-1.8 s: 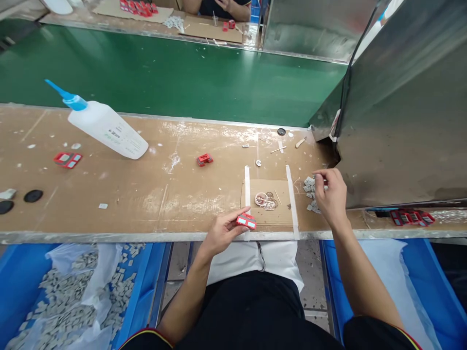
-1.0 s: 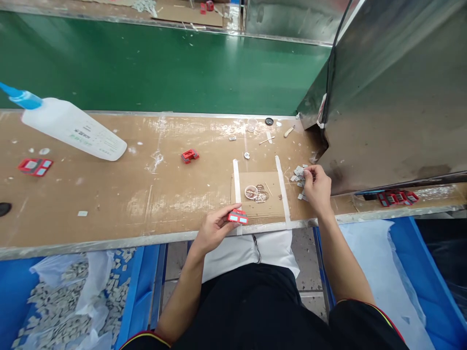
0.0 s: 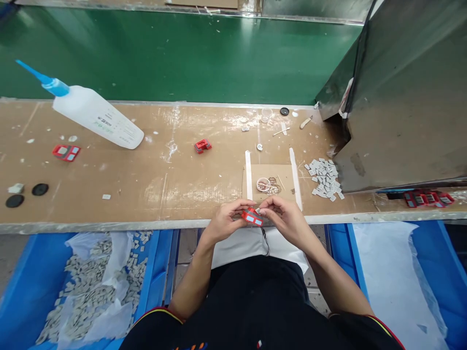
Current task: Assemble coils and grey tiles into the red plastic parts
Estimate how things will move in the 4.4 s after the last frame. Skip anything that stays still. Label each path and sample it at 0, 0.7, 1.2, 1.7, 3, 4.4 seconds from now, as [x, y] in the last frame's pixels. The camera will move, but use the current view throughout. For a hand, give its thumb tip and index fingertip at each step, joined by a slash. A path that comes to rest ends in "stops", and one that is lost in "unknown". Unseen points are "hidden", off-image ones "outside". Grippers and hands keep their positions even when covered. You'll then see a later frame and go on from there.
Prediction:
left hand: [253, 221]/[257, 205] [250, 221]/[254, 216] [253, 217]/[254, 214] [254, 216]/[253, 216] [252, 214]/[252, 214] [257, 225]/[260, 214]
right hand: [260, 209]/[260, 213] [259, 213]/[260, 225] [255, 218]/[251, 207] [253, 217]/[249, 208] [253, 215]/[251, 208] [261, 218]/[261, 225]

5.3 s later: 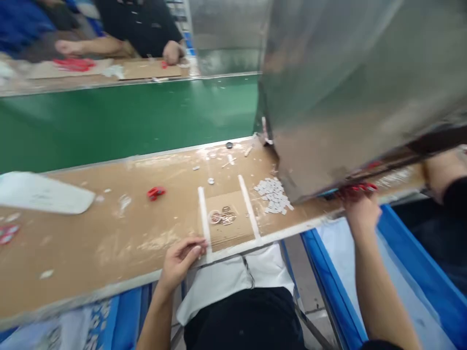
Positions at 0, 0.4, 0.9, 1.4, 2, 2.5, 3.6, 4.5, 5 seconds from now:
red plastic part with grey tiles: [350, 193] [339, 197] stops
red plastic part with grey tiles: [156, 193] [156, 193] [143, 228] [189, 244] [196, 242] [203, 242] [204, 241] [198, 240] [198, 242]
thin wooden stick: hidden hidden hidden hidden [213, 216] [218, 212] [200, 236] [215, 217] hidden
left hand: [200, 247]/[203, 245] [158, 196]/[157, 192] [126, 233]/[157, 211] [199, 246]/[196, 235] [199, 246]/[198, 236] [204, 245]/[206, 235] [204, 245]/[205, 236] [201, 245]/[200, 237] [201, 246]/[201, 238]
right hand: [343, 191]/[339, 196] [310, 222]/[311, 226] [248, 221]/[249, 223] [216, 219]/[214, 221] [218, 213]/[214, 218] [222, 209]/[222, 210] [202, 235]/[197, 239] [216, 218]/[210, 211] [262, 213]/[260, 212]

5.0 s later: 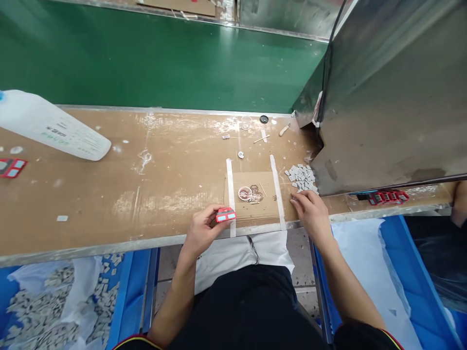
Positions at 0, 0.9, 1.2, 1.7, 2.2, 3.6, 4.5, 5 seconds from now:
red plastic part with grey tiles: [225, 215] [233, 228] [233, 230] [232, 230] [229, 227] [231, 225] [270, 261] [387, 223]
small grey tile: hidden [244, 228] [236, 223] [233, 224] [230, 225] hidden hidden hidden
left hand: [232, 220]/[229, 212] [236, 232]/[235, 221] [237, 233]/[235, 225] [234, 230]/[235, 227] [234, 232]/[233, 226] [238, 233]/[240, 221] [276, 277]/[275, 256] [315, 258]/[315, 246]
right hand: [293, 199]/[288, 198] [247, 226]/[246, 232] [240, 221]/[238, 227] [241, 225]/[238, 234] [235, 232]/[231, 217] [238, 228]/[236, 228] [279, 267]/[276, 275] [386, 226]/[375, 225]

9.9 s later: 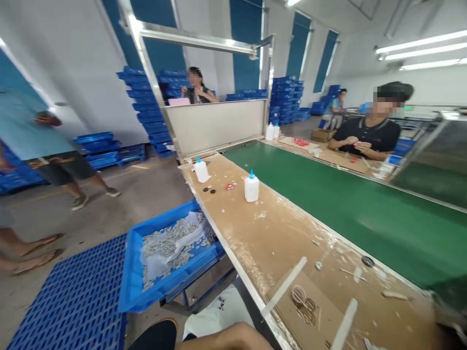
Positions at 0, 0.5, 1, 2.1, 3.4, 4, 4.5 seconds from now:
red plastic part with grey tiles: hidden hidden hidden [267, 285] [283, 303] stops

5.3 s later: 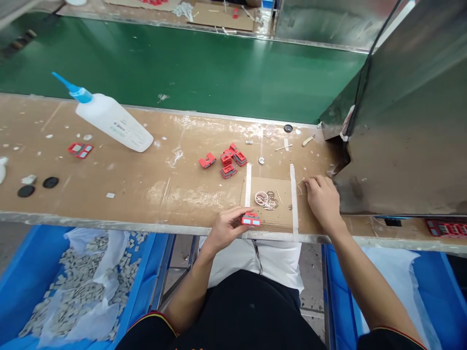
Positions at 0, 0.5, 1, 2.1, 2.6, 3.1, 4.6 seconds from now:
red plastic part with grey tiles: [251, 220] [251, 220] [252, 224] [251, 230] [257, 224] [256, 226] [423, 227]
red plastic part with grey tiles: [228, 171] [228, 171] [228, 171] [228, 171] [228, 171] [228, 171] [227, 185]
small grey tile: hidden hidden [298, 199] [256, 228] hidden hidden hidden
left hand: [253, 224]/[255, 211] [252, 226]/[255, 208] [253, 231]/[255, 214] [254, 233]/[255, 228] [251, 231]/[254, 227] [251, 232]/[253, 226] [231, 191]/[224, 180]
right hand: [308, 183]/[301, 185] [302, 192]/[295, 187] [297, 202]/[291, 202] [259, 233]/[252, 232] [255, 232]/[255, 222] [254, 233]/[254, 225] [419, 236]/[414, 242]

